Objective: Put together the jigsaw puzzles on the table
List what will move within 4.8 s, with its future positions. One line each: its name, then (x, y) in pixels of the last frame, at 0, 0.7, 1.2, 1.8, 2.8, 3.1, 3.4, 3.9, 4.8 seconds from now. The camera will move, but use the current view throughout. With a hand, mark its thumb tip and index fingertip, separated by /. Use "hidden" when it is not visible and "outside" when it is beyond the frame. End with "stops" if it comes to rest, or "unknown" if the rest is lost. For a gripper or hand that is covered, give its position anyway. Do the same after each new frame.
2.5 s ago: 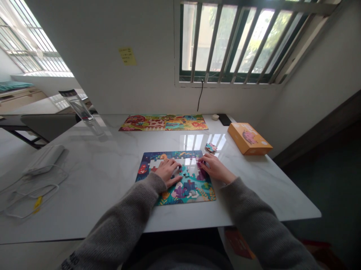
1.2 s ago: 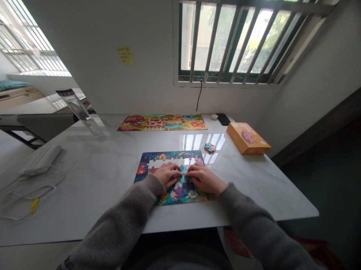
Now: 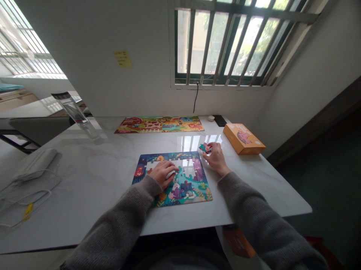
teal and pink puzzle piece: (205, 149) (177, 163) (179, 167) (178, 167) (181, 169) (180, 169) (181, 168) (185, 166) (190, 164)
left hand: (174, 173)/(179, 171) (177, 167)/(170, 164) (178, 169)/(174, 166) (177, 174)/(177, 162) (178, 178)/(179, 166) (177, 177)/(177, 166) (178, 178)/(177, 167) (182, 173)/(181, 162) (187, 173)/(184, 165)
right hand: (205, 152)/(207, 147) (184, 171)/(181, 160) (183, 165)/(182, 162) (183, 167)/(182, 161) (184, 166)/(182, 157) (186, 165)/(182, 159) (184, 172)/(180, 163) (201, 160)/(196, 158) (195, 163)/(191, 157)

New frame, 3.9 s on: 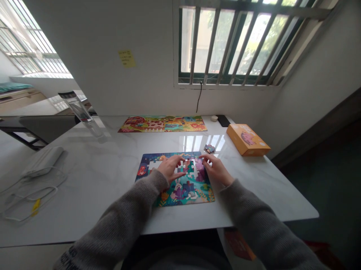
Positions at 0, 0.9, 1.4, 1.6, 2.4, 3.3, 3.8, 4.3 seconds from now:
teal and pink puzzle piece: (188, 166) (192, 164) (193, 164) (193, 163) (193, 169) (193, 171) stops
left hand: (184, 173)/(184, 162) (189, 173)/(186, 165) (190, 173)/(190, 163) (187, 168)/(191, 158) (193, 174)/(192, 163) (192, 177)/(192, 168) (191, 176)/(193, 168) (190, 175)/(191, 171)
right hand: (204, 161)/(199, 159) (197, 163)/(194, 158) (196, 163)/(201, 163) (196, 162)/(201, 161) (205, 158)/(202, 152) (205, 171)/(198, 173) (204, 174)/(196, 174) (202, 176)/(197, 175)

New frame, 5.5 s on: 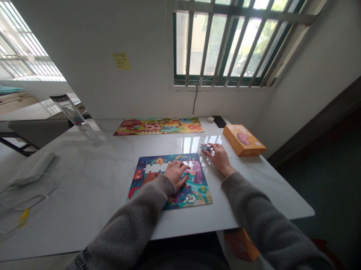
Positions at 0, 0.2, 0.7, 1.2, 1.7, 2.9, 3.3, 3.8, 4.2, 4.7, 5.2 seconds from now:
dark blue puzzle piece: (206, 148) (192, 157) (185, 166) (187, 166) (186, 167) (186, 167) (183, 168) (175, 174) (166, 177) (153, 169) (148, 170)
left hand: (187, 176)/(189, 169) (183, 169)/(185, 157) (181, 172)/(182, 161) (182, 167)/(183, 160) (188, 175)/(186, 160) (183, 173)/(184, 161) (179, 175)/(184, 162) (139, 171)/(144, 171) (139, 174)/(146, 174) (136, 169)/(142, 169) (138, 169)/(144, 169)
right hand: (206, 151)/(206, 145) (194, 161)/(192, 152) (189, 171)/(185, 161) (190, 169)/(186, 157) (189, 164)/(193, 164) (190, 172)/(187, 163) (187, 173)/(185, 165) (178, 178)/(176, 171) (169, 183)/(166, 175) (157, 173)/(156, 167) (153, 172)/(153, 169)

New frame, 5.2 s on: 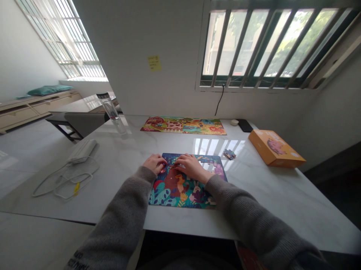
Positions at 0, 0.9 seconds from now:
left hand: (161, 164)/(166, 165) (171, 167)/(174, 167)

